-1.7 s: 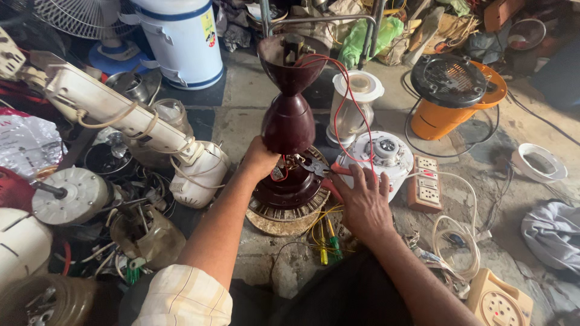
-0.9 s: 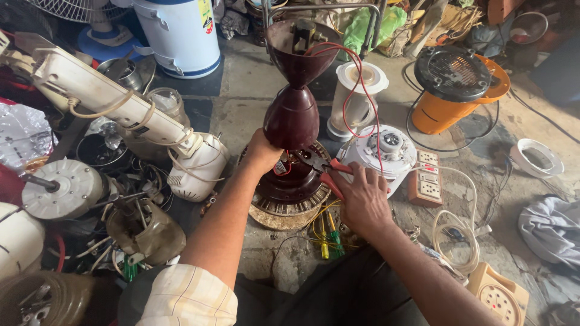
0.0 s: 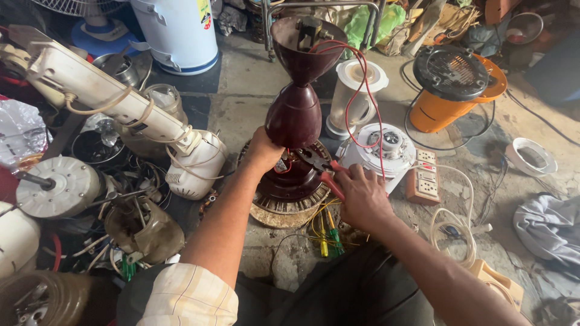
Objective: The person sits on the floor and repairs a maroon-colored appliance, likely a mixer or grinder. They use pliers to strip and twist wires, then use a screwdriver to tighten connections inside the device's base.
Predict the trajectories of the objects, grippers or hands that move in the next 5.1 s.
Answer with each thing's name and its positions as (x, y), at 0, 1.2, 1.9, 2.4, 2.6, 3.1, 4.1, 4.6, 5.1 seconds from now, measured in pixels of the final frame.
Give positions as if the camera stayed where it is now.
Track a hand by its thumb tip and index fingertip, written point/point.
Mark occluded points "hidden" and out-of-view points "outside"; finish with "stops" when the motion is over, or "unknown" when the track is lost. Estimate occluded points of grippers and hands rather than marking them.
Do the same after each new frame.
maroon ceiling fan motor with rod and canopies: (294, 120) (296, 121) (297, 122) (293, 120) (294, 121) (297, 118) (308, 125) stops
red-handled pliers: (326, 169) (331, 168) (327, 178) (316, 190) (310, 188) (304, 181) (310, 177) (313, 184) (311, 184)
left hand: (291, 137)/(288, 132) (291, 137)/(289, 133) (289, 141)/(286, 136) (288, 135)/(285, 132) (288, 138)/(285, 134) (292, 135)/(287, 132) (325, 130)/(317, 112) stops
right hand: (347, 202)/(340, 171) (350, 197)/(343, 166) (331, 208)/(339, 205) (314, 207)/(304, 181) (302, 209)/(295, 182) (295, 206)/(290, 187) (300, 206)/(304, 198) (304, 210)/(307, 212) (303, 214)/(304, 200)

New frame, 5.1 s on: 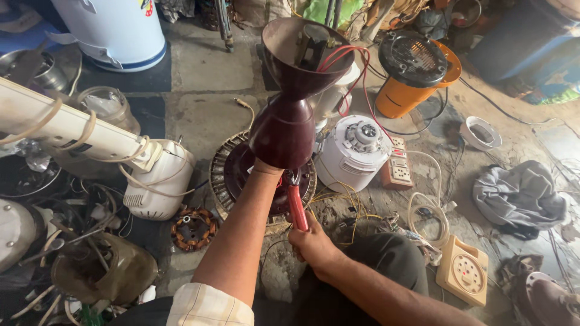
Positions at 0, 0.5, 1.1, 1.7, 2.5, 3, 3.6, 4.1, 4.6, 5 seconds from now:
maroon ceiling fan motor with rod and canopies: (282, 136) (285, 137) (278, 133) (271, 128) (270, 131) (269, 131) (269, 131) (270, 128) (274, 139) (278, 141)
red-handled pliers: (295, 201) (302, 205) (291, 200) (300, 208) (322, 172) (321, 171) (320, 172) (316, 175) (322, 230) (264, 269)
left hand: (299, 135)/(289, 118) (299, 134)/(291, 116) (295, 133)/(287, 117) (290, 125)/(282, 112) (283, 129)/(277, 117) (287, 125)/(282, 113) (286, 127)/(282, 116) (288, 125)/(285, 115) (267, 156)/(264, 148) (273, 160)/(264, 148)
right hand: (291, 237)/(288, 219) (292, 236)/(297, 230) (285, 237)/(285, 215) (299, 244)/(299, 240) (357, 191)/(348, 151) (348, 190)/(349, 152) (348, 197)/(345, 156) (345, 209)/(339, 164) (341, 248)/(326, 219) (294, 272)/(279, 255)

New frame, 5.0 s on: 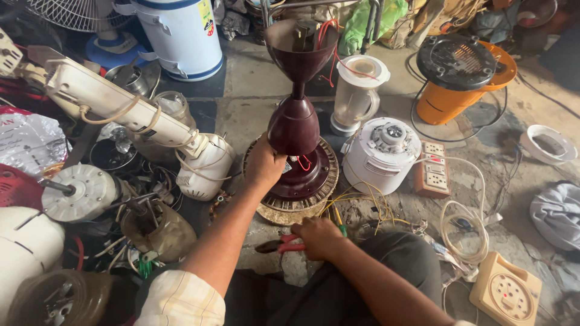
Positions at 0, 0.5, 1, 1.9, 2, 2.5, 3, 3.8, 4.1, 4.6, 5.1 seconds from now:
left hand: (288, 144)/(282, 135) (292, 147)/(283, 137) (297, 139)/(271, 113) (297, 141)/(288, 128) (297, 145)/(289, 131) (305, 170)/(306, 163) (304, 163)/(303, 159) (299, 166)/(297, 168) (309, 162)/(308, 157) (309, 170)/(308, 160) (307, 167)/(304, 162)
right hand: (308, 250)/(296, 234) (306, 247)/(287, 224) (292, 242)/(286, 229) (303, 173)/(308, 170) (307, 172)/(309, 170) (309, 173)/(315, 171) (313, 176)/(323, 158) (313, 165)/(314, 157) (314, 168)/(317, 165) (322, 167)/(321, 171) (315, 176)/(320, 159)

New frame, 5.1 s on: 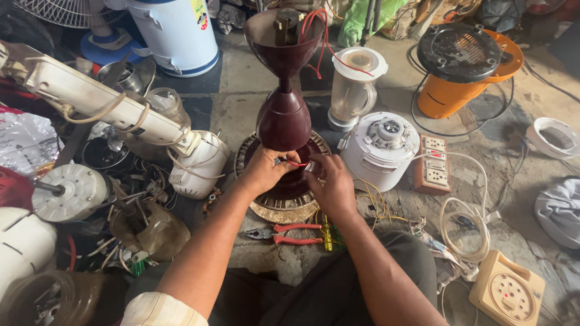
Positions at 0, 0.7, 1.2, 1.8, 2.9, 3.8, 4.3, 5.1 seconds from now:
short red wire lead: (300, 164) (300, 169) (298, 167) (293, 168) (278, 157) (280, 161) hidden hidden
left hand: (300, 166)/(297, 161) (301, 170)/(300, 166) (296, 168)/(298, 164) (283, 165)/(278, 145) (276, 160)/(278, 152) (285, 165)/(280, 158) (283, 162)/(283, 151) (279, 159)/(270, 137)
right hand: (309, 176)/(313, 158) (313, 172)/(313, 178) (306, 177)/(308, 166) (302, 177)/(303, 173) (338, 161)/(340, 157) (329, 226)/(333, 218) (325, 220)/(337, 214) (356, 203)/(361, 195)

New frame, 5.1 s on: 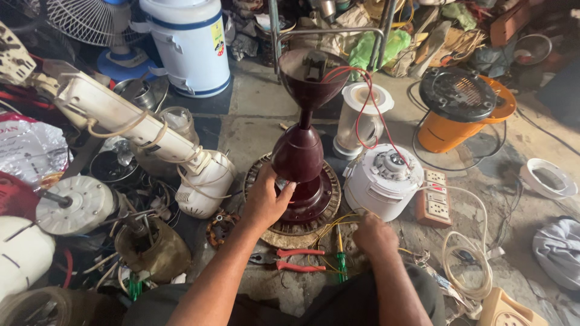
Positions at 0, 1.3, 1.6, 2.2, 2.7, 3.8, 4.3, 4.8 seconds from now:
maroon ceiling fan motor with rod and canopies: (297, 156) (301, 148) (303, 150) (302, 148) (302, 151) (301, 153) (305, 141) (306, 142)
short red wire lead: hidden (304, 188) (305, 188) (306, 190) (313, 197) hidden (299, 195) (296, 196)
left hand: (293, 184)/(285, 162) (293, 176)/(292, 167) (296, 195)/(307, 176) (297, 188)/(308, 166) (310, 182)/(294, 173) (307, 176)/(289, 176) (298, 169)/(292, 157) (292, 175)/(302, 168)
right hand: (362, 229)/(366, 222) (300, 199)/(307, 182) (302, 197)/(303, 189) (312, 197)/(308, 188) (309, 201)/(309, 196) (302, 205)/(303, 195) (307, 193)/(309, 188) (306, 196)/(310, 189)

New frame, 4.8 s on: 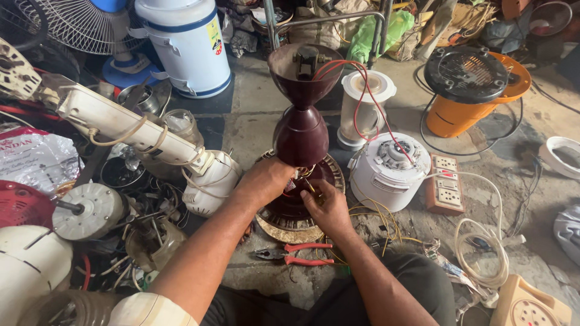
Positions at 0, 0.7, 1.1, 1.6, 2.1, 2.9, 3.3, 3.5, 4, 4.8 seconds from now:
yellow-handled screwdriver: (312, 189) (319, 176) (320, 178) (322, 181) hidden hidden hidden hidden (311, 192) hidden
short red wire lead: (293, 193) (291, 194) (288, 193) (301, 188) (306, 180) (298, 184) (295, 189) (294, 190) hidden hidden
left hand: (288, 172)/(298, 165) (295, 186)/(298, 173) (285, 174)/(307, 165) (298, 184)/(299, 173) (303, 180)/(296, 175) (278, 180)/(290, 167) (284, 189)/(300, 174) (289, 196)/(297, 187) (295, 191)/(296, 188) (286, 188)/(286, 183)
right hand: (304, 193)/(308, 185) (313, 185)/(317, 163) (315, 188)/(322, 160) (314, 187)/(320, 166) (309, 188)/(316, 183) (306, 192)/(307, 191) (296, 199)/(299, 194) (296, 199)/(299, 193) (299, 196)/(301, 192) (310, 171)/(309, 164)

